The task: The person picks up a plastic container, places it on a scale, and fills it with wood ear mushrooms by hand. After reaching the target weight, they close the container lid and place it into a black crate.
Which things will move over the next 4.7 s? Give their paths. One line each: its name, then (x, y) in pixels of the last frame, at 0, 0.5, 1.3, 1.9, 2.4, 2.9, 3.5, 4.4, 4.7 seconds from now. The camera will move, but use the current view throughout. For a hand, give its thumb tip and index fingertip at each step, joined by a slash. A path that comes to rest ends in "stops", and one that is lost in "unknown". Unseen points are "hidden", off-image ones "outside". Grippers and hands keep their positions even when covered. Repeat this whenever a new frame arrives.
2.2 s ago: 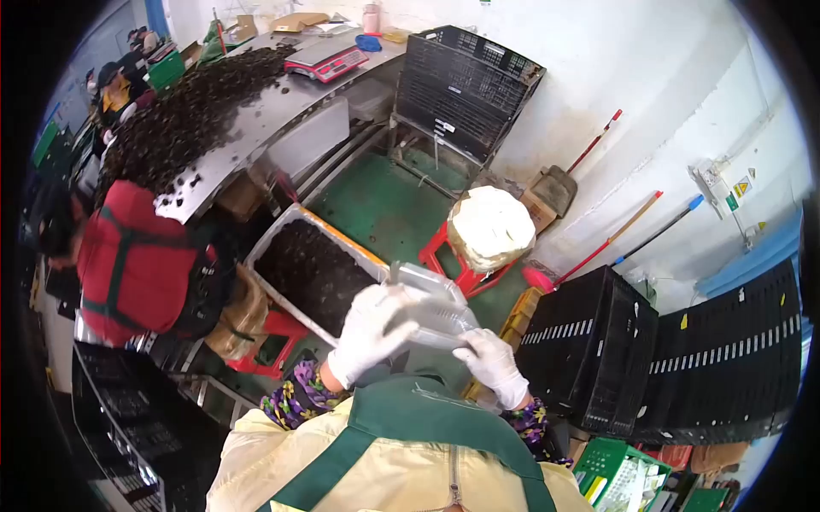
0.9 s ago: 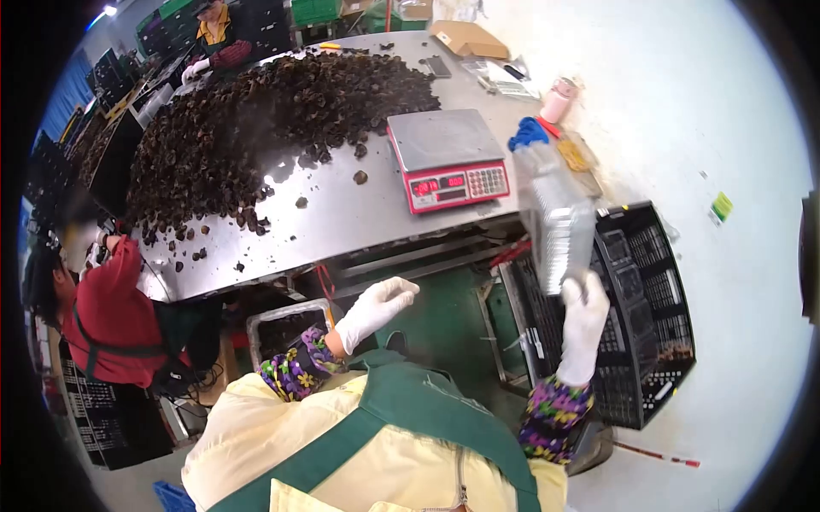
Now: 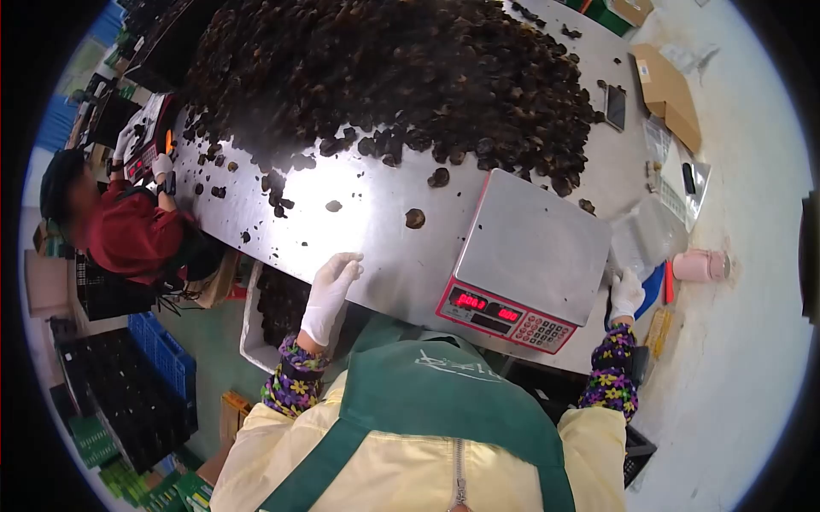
handful of wood ear mushrooms: hidden hidden hidden hidden hidden hidden (404, 205) (410, 215) (411, 228)
left hand: (355, 262)/(361, 258) (348, 189)/(348, 184) (421, 190)/(425, 174) (407, 195)/(406, 187) (405, 202)/(409, 195) (453, 158)/(453, 156) (411, 164)/(415, 141) (398, 210)/(404, 167) (428, 224)/(444, 184)
right hand: (616, 276)/(622, 271) (657, 268)/(659, 269) (433, 296)/(434, 273) (411, 247)/(414, 232) (413, 236)/(415, 222) (414, 237)/(417, 221) (436, 192)/(444, 170) (416, 266)/(428, 242) (410, 271)/(424, 248)

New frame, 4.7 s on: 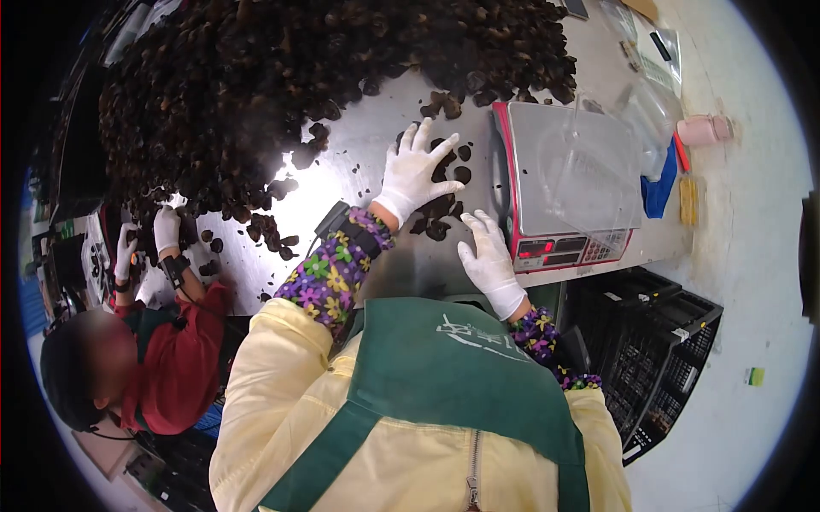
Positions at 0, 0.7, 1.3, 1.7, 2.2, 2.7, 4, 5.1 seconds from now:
handful of wood ear mushrooms: (438, 198) (427, 199) (438, 197) (438, 206) (579, 185) (583, 198) stops
handful of wood ear mushrooms: hidden hidden hidden (385, 192) (385, 192) (382, 195) (435, 204) (445, 163)
left hand: (458, 188)/(455, 138) (421, 192)/(411, 155) (461, 216)/(458, 178) (451, 200)/(453, 188) (615, 214)/(620, 190) (405, 210)/(392, 176) (445, 210)/(436, 197) (457, 167)/(457, 156)
right hand: (464, 245)/(467, 214) (461, 255)/(460, 230) (631, 244)/(640, 223) (623, 232)/(643, 208) (620, 222)/(636, 196) (636, 216)/(639, 200) (644, 241)/(646, 226) (647, 246)/(650, 233)

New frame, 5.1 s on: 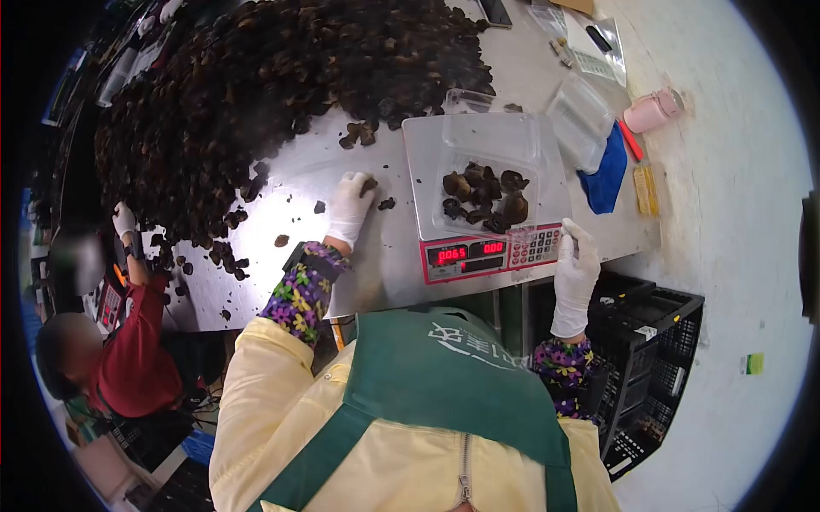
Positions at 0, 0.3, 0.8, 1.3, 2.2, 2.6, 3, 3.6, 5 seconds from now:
handful of wood ear mushrooms: (366, 187) (480, 186) (484, 195) stops
left hand: (371, 188)/(370, 178) (474, 191)/(482, 170) (373, 194)/(363, 183) (394, 208)/(379, 175) (431, 102)/(432, 80) (340, 158)/(332, 130) (293, 212)/(288, 202) (324, 166)/(321, 162) (337, 259)/(332, 247)
right hand: (568, 236)/(568, 221) (555, 225)/(554, 209) (566, 227)/(566, 209) (550, 211)/(548, 194) (571, 214)/(571, 198) (555, 201)/(553, 183) (549, 204)/(547, 185) (545, 224)/(540, 205) (348, 248)/(344, 240)

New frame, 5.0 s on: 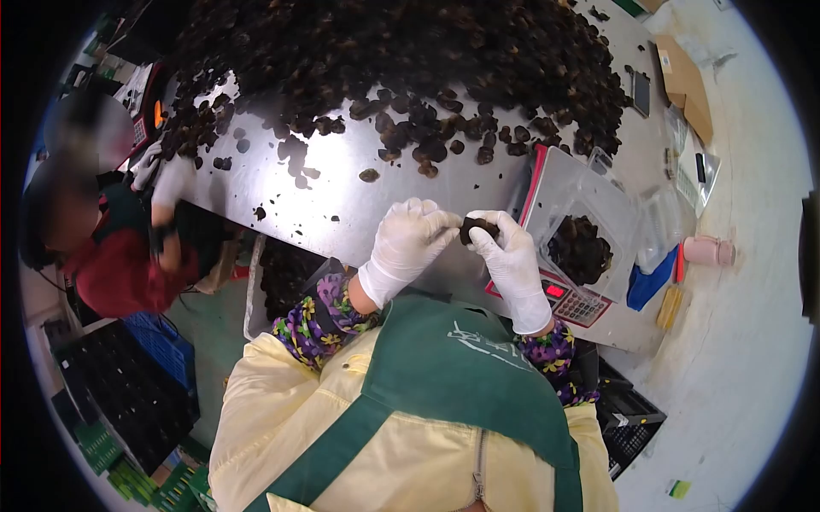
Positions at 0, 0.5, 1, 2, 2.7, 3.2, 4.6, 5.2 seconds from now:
single wood ear mushroom: (477, 230) (468, 222) (496, 224) (536, 254) hidden hidden hidden hidden
handful of wood ear mushrooms: hidden hidden hidden (404, 138) (490, 168) (602, 259) (588, 247) hidden
left hand: (451, 232)/(456, 219) (429, 238)/(424, 227) (329, 216)/(319, 199) (417, 135)/(410, 124) (504, 164)/(510, 158) (597, 274)/(623, 233) (453, 134)/(456, 120) (587, 266)/(614, 241)
right hand: (474, 230)/(470, 219) (462, 223)/(453, 214) (494, 219)/(484, 205) (537, 242)/(532, 236) (609, 277)/(621, 262) (601, 278)/(619, 259) (624, 281)/(633, 265) (610, 280)/(645, 260)

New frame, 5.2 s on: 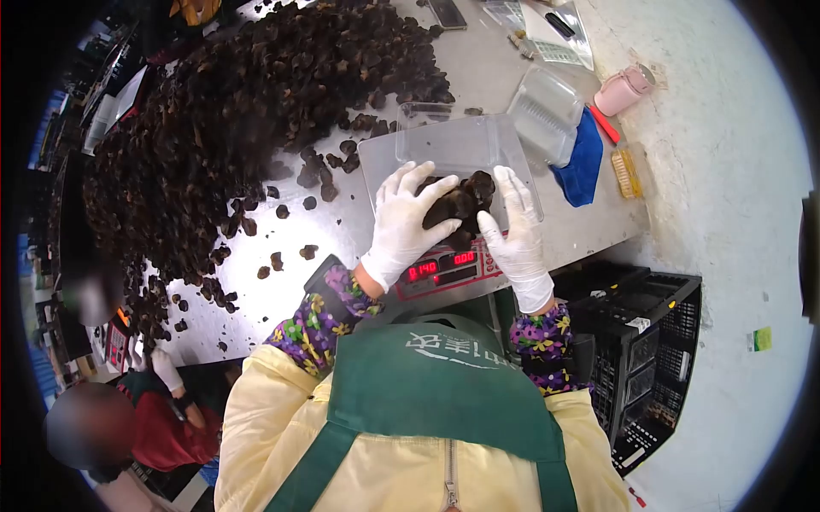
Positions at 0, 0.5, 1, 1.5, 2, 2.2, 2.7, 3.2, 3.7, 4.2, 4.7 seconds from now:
clear plastic clamshell container: (451, 173) (451, 173) (451, 173) (451, 173) (451, 173) (451, 173) (451, 179) (452, 181) (447, 177) (455, 196) (462, 210)
left hand: (450, 222)/(452, 179) (453, 220)/(462, 180) (454, 204)/(459, 180) (427, 204)/(399, 161) (352, 220)/(349, 207) (400, 211)/(392, 191) (413, 199)/(416, 184) (425, 215)/(419, 185) (399, 232)/(395, 219) (407, 229)/(408, 222) (412, 251)/(407, 240)
right hand: (482, 216)/(501, 169) (465, 222)/(464, 188) (475, 210)/(473, 177) (500, 190)/(500, 165) (516, 186)/(513, 165) (507, 189)/(503, 166) (502, 205)/(496, 185) (500, 192)/(490, 167) (511, 130)/(488, 133) (501, 230)/(499, 232) (510, 248)/(510, 249)

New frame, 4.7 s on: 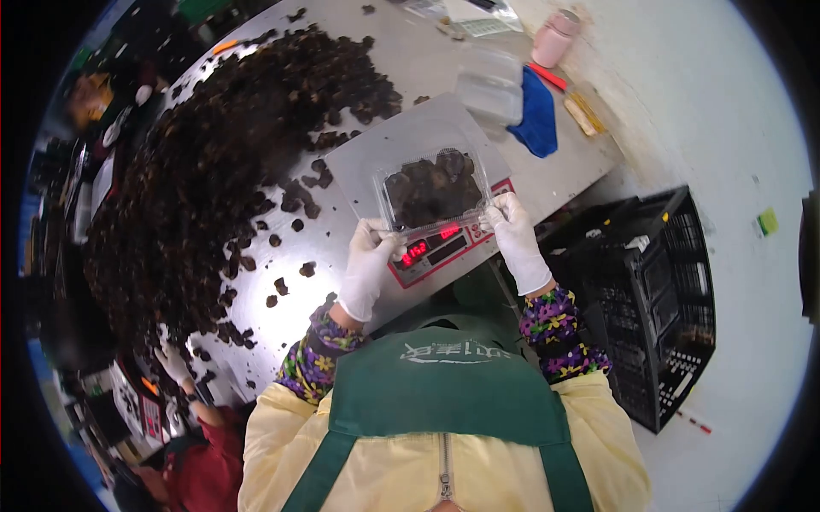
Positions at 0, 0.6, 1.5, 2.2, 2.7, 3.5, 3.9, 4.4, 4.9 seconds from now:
clear plastic clamshell container: (432, 187) (663, 273) hidden hidden hidden hidden hidden hidden hidden
clear plastic clamshell container: hidden hidden hidden hidden (471, 80) (317, 183) (317, 163) stops
handful of wood ear mushrooms: hidden hidden hidden hidden hidden (284, 202) (297, 216) (304, 207) (376, 149)
left hand: (395, 235)/(388, 227) (515, 246)/(513, 236) (464, 264)/(464, 257) (273, 307)/(261, 305) (314, 281)/(305, 275) (288, 210)/(275, 194) (293, 226)/(290, 221) (316, 212)/(311, 206) (388, 165)/(381, 154)
right hand: (486, 207)/(486, 208) (692, 285)/(695, 264) (685, 215)/(684, 204) (505, 99)/(497, 88) (504, 106)/(509, 102) (417, 228)/(407, 193) (431, 209)/(417, 187) (433, 195)/(420, 176) (426, 197)/(412, 182)

